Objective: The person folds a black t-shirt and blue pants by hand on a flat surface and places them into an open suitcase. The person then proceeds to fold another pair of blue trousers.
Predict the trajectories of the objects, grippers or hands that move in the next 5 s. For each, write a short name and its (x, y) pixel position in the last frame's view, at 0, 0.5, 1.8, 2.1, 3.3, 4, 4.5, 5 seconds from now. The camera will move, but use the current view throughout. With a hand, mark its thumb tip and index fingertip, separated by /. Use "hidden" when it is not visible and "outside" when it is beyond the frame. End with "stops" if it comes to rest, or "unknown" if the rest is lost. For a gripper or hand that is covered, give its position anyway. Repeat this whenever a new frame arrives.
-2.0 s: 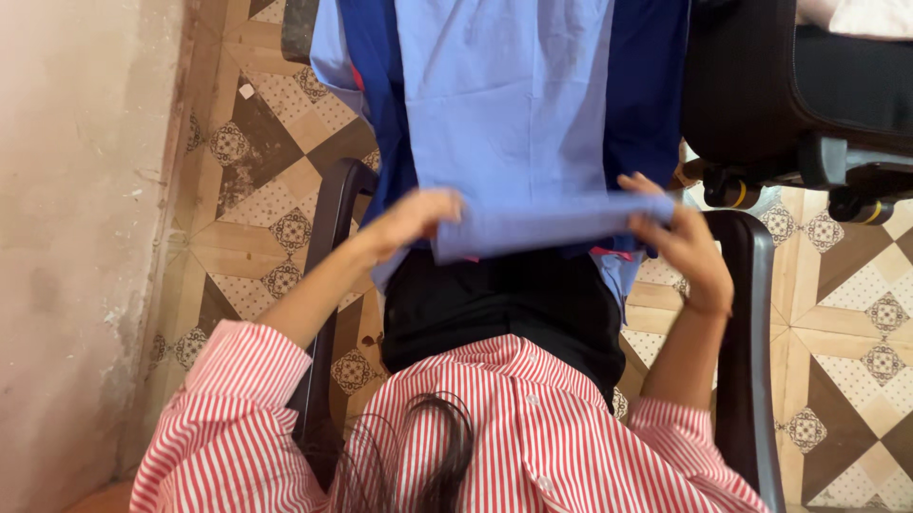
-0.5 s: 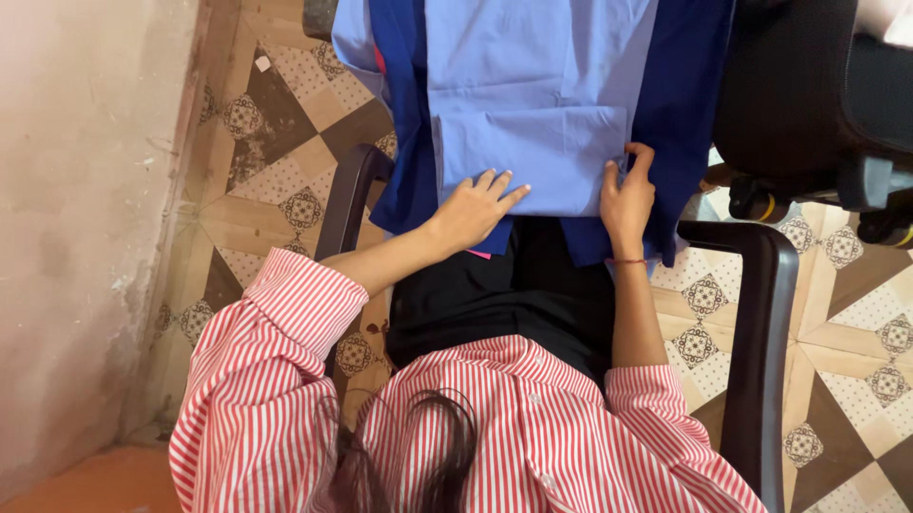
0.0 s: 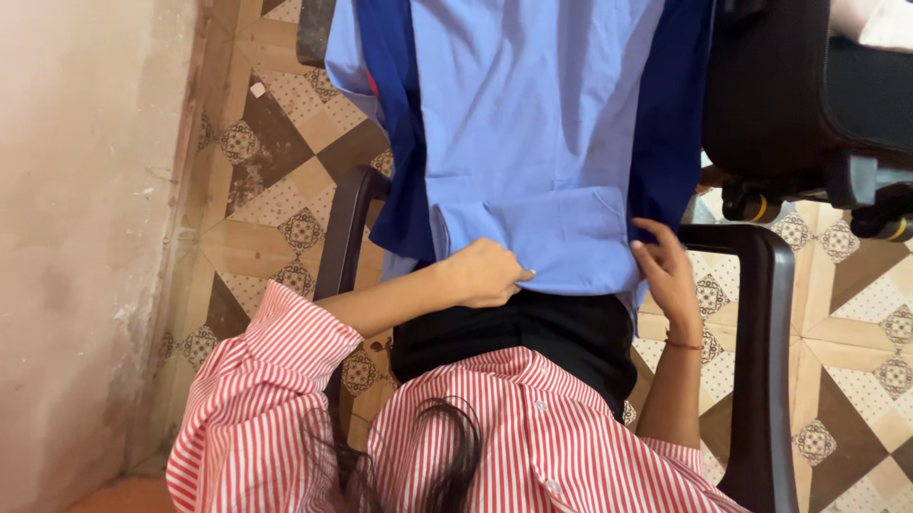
light blue drawstring pants: (531, 143) (530, 148) (528, 118) (522, 103) (525, 87) (533, 81) (539, 76) (539, 84)
left hand: (513, 292)/(528, 275) (506, 293)/(525, 280) (440, 140)/(439, 97) (442, 38)/(406, 4) outside unknown
right hand: (628, 248)/(638, 220) (615, 235)/(609, 215) (609, 182)/(622, 182) (617, 44)/(633, 28) outside unknown

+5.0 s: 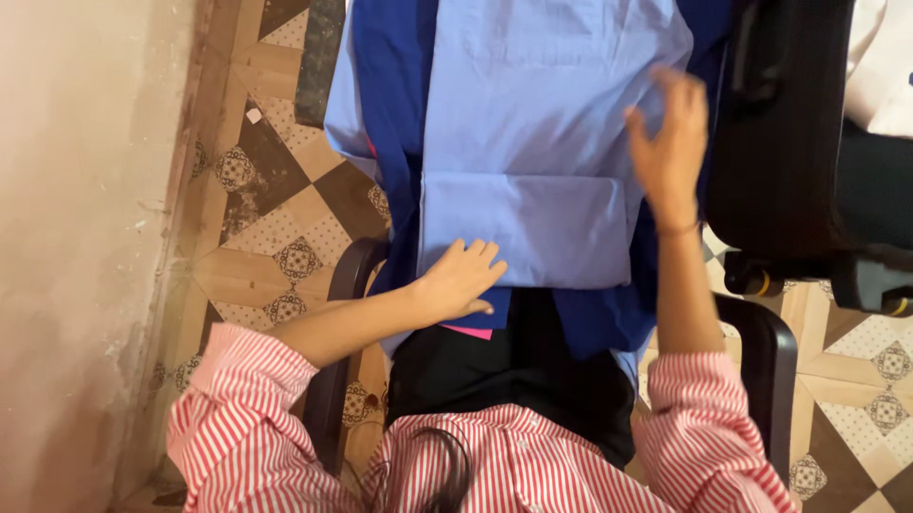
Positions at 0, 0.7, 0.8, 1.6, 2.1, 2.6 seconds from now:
light blue drawstring pants: (539, 140) (538, 152) (532, 158) (528, 150) (529, 141) (521, 141)
left hand: (492, 306)/(501, 266) (483, 283)/(483, 272) (483, 303)/(483, 289) (436, 148)/(416, 118) (452, 226)/(427, 140) (467, 245)/(475, 209)
right hand: (631, 119)/(654, 84) (564, 298)/(557, 267) (569, 307)/(561, 285) (645, 196)/(666, 174) (610, 221)/(638, 205) (620, 215)/(635, 203)

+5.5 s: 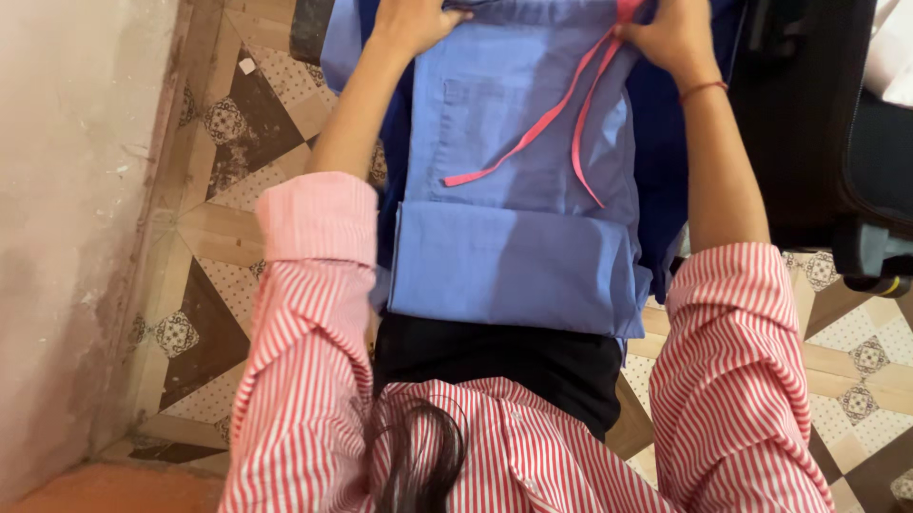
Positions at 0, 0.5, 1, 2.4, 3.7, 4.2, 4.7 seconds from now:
light blue drawstring pants: (519, 165) (515, 195) (519, 203) (533, 302) (525, 275) (891, 216) outside
right hand: (619, 34)/(644, 10) (604, 109)/(605, 94) (591, 110)/(613, 70) (522, 280)/(544, 241) (589, 306)/(634, 265) (872, 226)/outside unknown

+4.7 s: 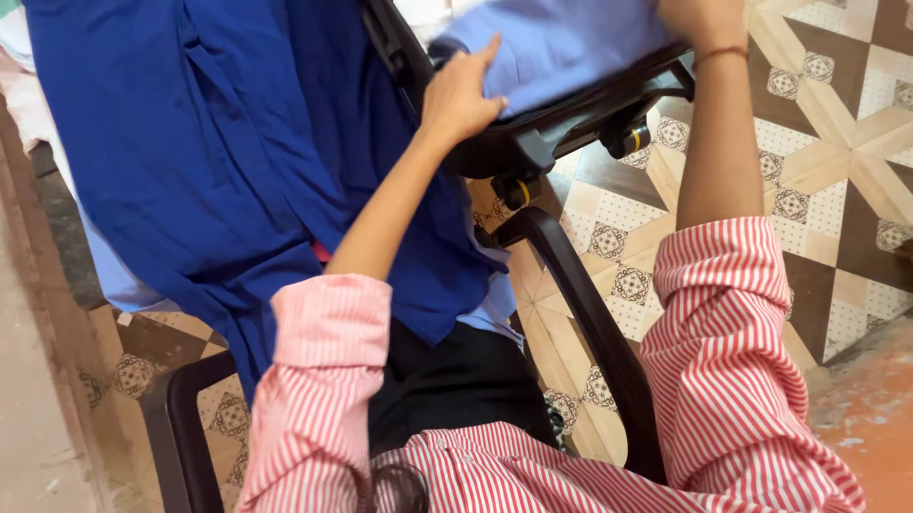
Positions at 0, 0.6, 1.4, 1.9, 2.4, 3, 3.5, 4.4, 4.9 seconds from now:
light blue drawstring pants: (559, 46) (562, 46) (552, 28) stops
dark royal blue trousers: (242, 135) (242, 135) (242, 135) (279, 201) (294, 198) (254, 227) (283, 232) (301, 207) (254, 234)
left hand: (502, 99)/(497, 23) (585, 110)/(553, 78) (379, 249)/(374, 204) (275, 285)/(246, 257) (273, 293)/(246, 293) (159, 377)/(172, 346) (207, 405)/(179, 375) (367, 305)/(354, 267) (365, 262)/(378, 256)

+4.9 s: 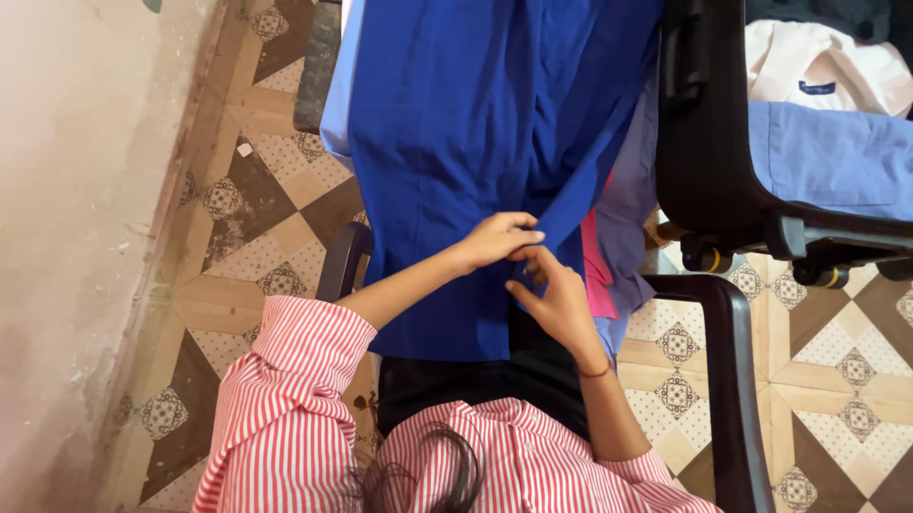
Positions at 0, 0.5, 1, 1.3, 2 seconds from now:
dark royal blue trousers: (492, 150) (487, 149) (481, 132) (454, 138) (435, 160)
left hand: (542, 232)/(545, 234) (514, 206)/(511, 204) (522, 212)/(513, 211) (490, 214)/(482, 221) (457, 273)/(437, 262)
right hand: (509, 282)/(520, 256) (617, 81)/(631, 86) (636, 21)/(627, 29) outside (390, 66)/(388, 42)

